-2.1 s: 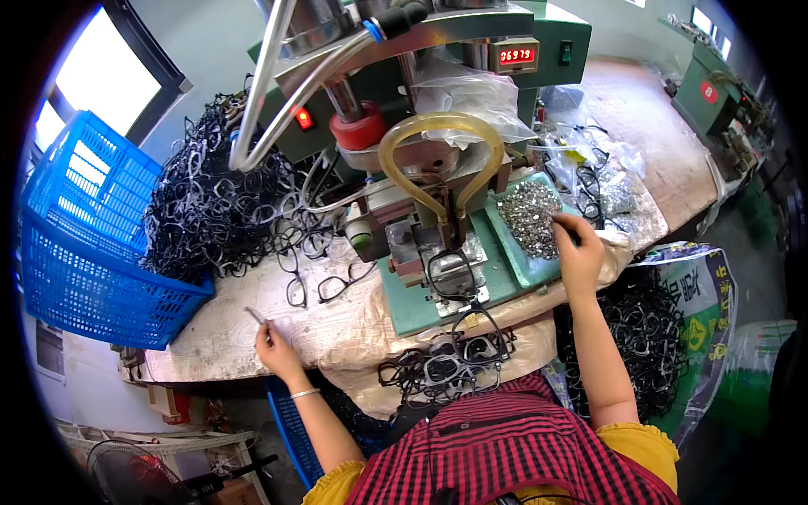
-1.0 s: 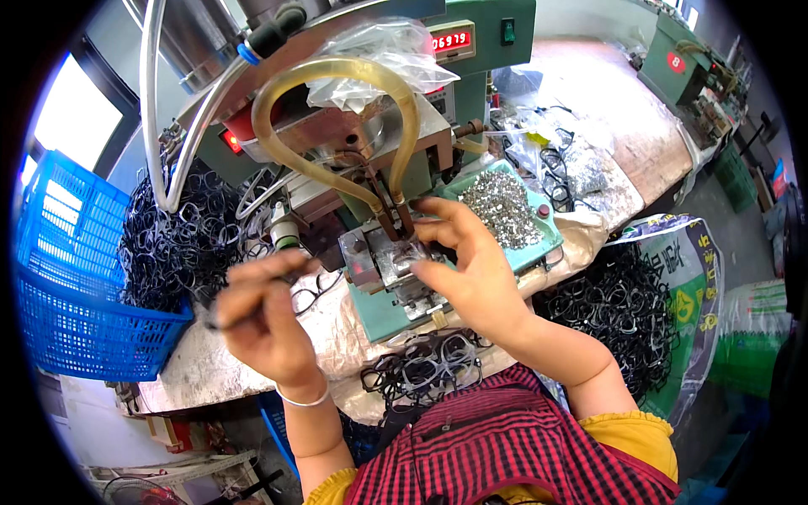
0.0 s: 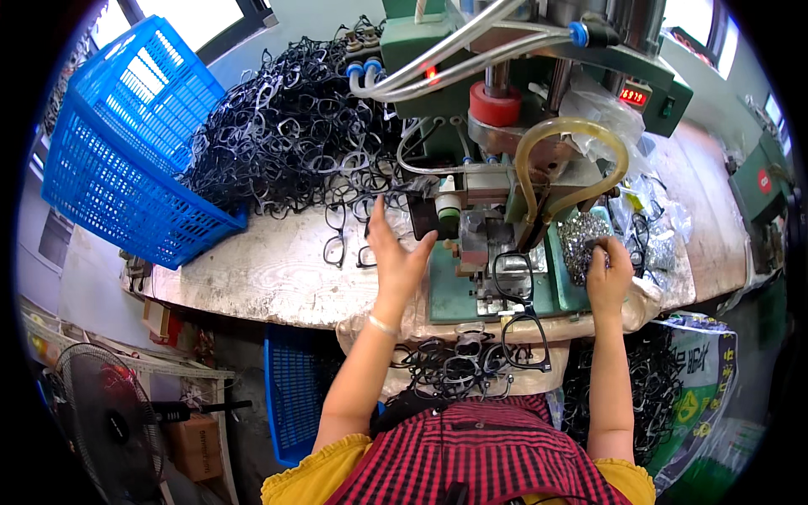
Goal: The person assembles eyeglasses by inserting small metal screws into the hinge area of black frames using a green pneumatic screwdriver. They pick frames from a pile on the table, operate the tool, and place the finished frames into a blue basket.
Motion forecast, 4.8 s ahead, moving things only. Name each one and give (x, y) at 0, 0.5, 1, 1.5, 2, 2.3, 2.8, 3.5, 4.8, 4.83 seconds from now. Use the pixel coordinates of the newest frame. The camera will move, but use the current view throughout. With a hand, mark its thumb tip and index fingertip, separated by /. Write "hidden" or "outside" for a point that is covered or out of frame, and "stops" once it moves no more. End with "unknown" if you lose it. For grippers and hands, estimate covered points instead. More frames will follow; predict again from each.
black eyeglass frame: (335, 235) (335, 235) (331, 239) (401, 209) (520, 313) (522, 310) (521, 309) (521, 309) hidden hidden
black eyeglass frame: (374, 255) (374, 255) (374, 255) (374, 255) (374, 255) (374, 255) (374, 255) (359, 261) (522, 282) (519, 281)
left hand: (430, 234)/(384, 200) (316, 229)/(327, 217) (337, 237)/(340, 225) (424, 215)/(430, 197) (519, 322)/(532, 312) (519, 322)/(533, 312) (416, 199)/(377, 165) (346, 237)/(352, 250) (547, 356)/(527, 348) (548, 357)/(528, 348)
right hand: (598, 252)/(599, 246) (594, 254)/(596, 247) (548, 241)/(556, 220) (528, 245)/(543, 210) (583, 260)/(593, 248) (590, 257)/(592, 250) (575, 245)/(576, 236) (572, 256)/(572, 245) (598, 248)/(601, 247) (599, 245)/(602, 244)

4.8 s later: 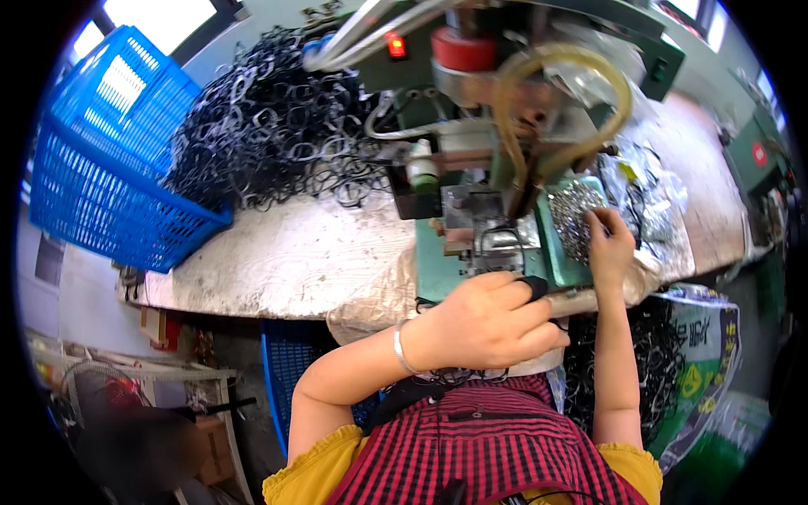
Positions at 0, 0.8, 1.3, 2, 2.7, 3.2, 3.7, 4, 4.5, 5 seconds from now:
black eyeglass frame: (502, 263) (506, 292) (506, 292) hidden hidden hidden hidden hidden hidden hidden
black eyeglass frame: hidden hidden (311, 218) (328, 275) (513, 293) (504, 294) (504, 294) (504, 294) hidden hidden
clear eyeglass frame: hidden hidden hidden hidden hidden (357, 226) (357, 226) (351, 233) (429, 323) (506, 295)
left hand: (539, 342)/(517, 335) (350, 177)/(342, 170) (322, 209)/(316, 206) (351, 250)/(352, 242) (491, 310)/(510, 299) (382, 232)/(377, 211) (339, 238)/(349, 213) (340, 237)/(345, 226) (402, 266)/(427, 271) (516, 271)/(521, 293)
right hand: (588, 219)/(591, 218) (565, 219)/(566, 211) (569, 242)/(570, 232) (516, 240)/(530, 195) (586, 223)/(589, 218) (587, 205)/(587, 195) (587, 257)/(590, 249) (521, 222)/(539, 192) (516, 240)/(531, 194) (568, 237)/(574, 230)

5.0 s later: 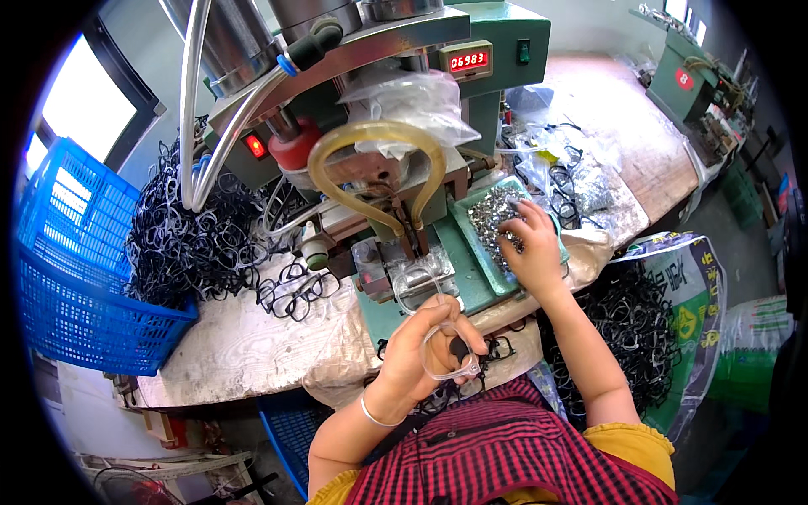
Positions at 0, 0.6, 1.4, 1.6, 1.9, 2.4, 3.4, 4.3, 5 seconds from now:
clear eyeglass frame: hidden hidden (298, 292) (300, 296) (271, 301) (441, 322) (435, 318) (435, 318) hidden
black eyeglass frame: hidden hidden hidden hidden hidden hidden (300, 279) (256, 320) (263, 292)
left hand: (441, 295)/(453, 314) (346, 284)/(327, 268) (322, 310)/(324, 298) (314, 307)/(315, 300) (261, 307)/(264, 304) (440, 335)/(448, 322) (349, 279)/(328, 262) (242, 308)/(257, 297) (249, 272)/(277, 257)
right hand: (502, 240)/(506, 231) (481, 217)/(477, 210) (461, 246)/(458, 232) (436, 248)/(444, 215) (422, 260)/(431, 214) (517, 228)/(521, 221) (506, 220)/(506, 211) (455, 223)/(448, 213) (423, 259)/(433, 214)

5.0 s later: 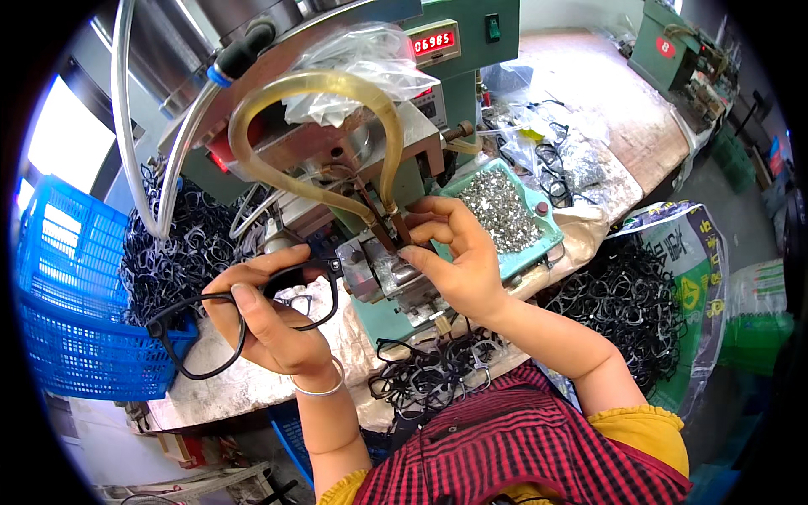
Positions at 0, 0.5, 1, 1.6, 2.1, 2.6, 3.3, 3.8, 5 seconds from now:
black eyeglass frame: (246, 309) (426, 319) (430, 317) (426, 318) (426, 318) (426, 318) hidden hidden hidden
black eyeglass frame: hidden (276, 289) (276, 289) (276, 289) (279, 287) (269, 302) (430, 321) stops
left hand: (231, 290)/(259, 272) (432, 295)/(448, 312) (423, 311)/(442, 316) (328, 276)/(319, 272) (279, 291)/(274, 291) (247, 303)/(248, 295) (439, 328)/(441, 313) (353, 308)/(319, 292) (284, 309)/(282, 297)
right hand: (410, 257)/(416, 209) (505, 219)/(510, 211) (530, 200)/(525, 195) (493, 200)/(491, 190) (462, 236)/(459, 221) (419, 248)/(424, 207) (501, 223)/(502, 211) (519, 214)/(511, 207) (423, 243)/(430, 199)

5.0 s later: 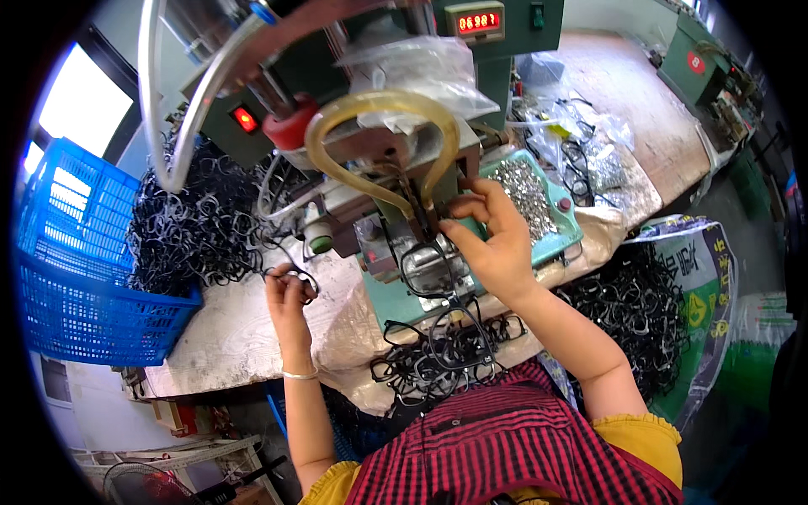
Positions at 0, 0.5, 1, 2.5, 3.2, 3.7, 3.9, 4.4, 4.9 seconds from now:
black eyeglass frame: (292, 271) (323, 311) (456, 304) (443, 303) hidden hidden hidden hidden hidden
black eyeglass frame: hidden (265, 269) (265, 269) (289, 302) (431, 292) (446, 303) (444, 310) stops
black eyeglass frame: hidden hidden hidden hidden (295, 250) (295, 250) (295, 250) (295, 250) (273, 285)
left hand: (293, 281)/(292, 269) (354, 294)/(363, 283) (447, 314)/(459, 302) (283, 282)/(281, 294) (428, 314)/(437, 304) (451, 318)/(461, 302) (372, 300)/(341, 281) (251, 219)/(245, 203) (292, 298)/(289, 289)
right hand: (446, 225)/(458, 181) (447, 250)/(446, 194) (528, 212)/(531, 205) (446, 224)/(454, 199) (493, 218)/(493, 198) (526, 199)/(527, 196) (534, 208)/(533, 202) (517, 204)/(516, 194) (481, 222)/(478, 210)

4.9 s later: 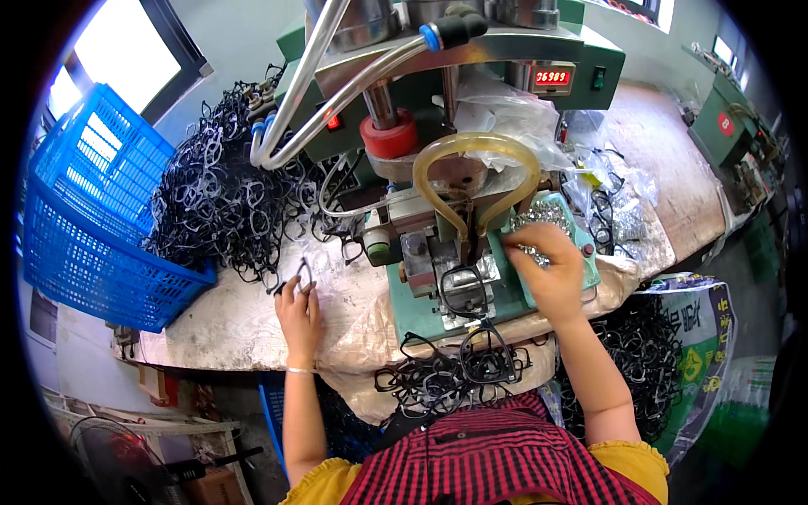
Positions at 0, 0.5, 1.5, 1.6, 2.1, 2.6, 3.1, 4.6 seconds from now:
black eyeglass frame: (298, 279) (338, 261) (477, 322) (477, 322) (477, 322) (477, 322) hidden hidden
clear eyeglass frame: hidden hidden hidden hidden hidden (257, 260) (303, 299) (480, 320)
left hand: (311, 296)/(310, 286) (326, 269)/(341, 233) (321, 326)/(315, 315) (284, 316)/(276, 305) (323, 288)/(320, 286) (264, 266)/(256, 267) (300, 282)/(329, 275) (282, 274)/(276, 278)
right hand: (514, 253)/(513, 243) (474, 257)/(486, 217) (586, 250)/(579, 245) (588, 249)/(579, 245) (567, 252)/(569, 243) (494, 251)/(500, 225) (475, 261)/(487, 224) (564, 256)/(566, 247)

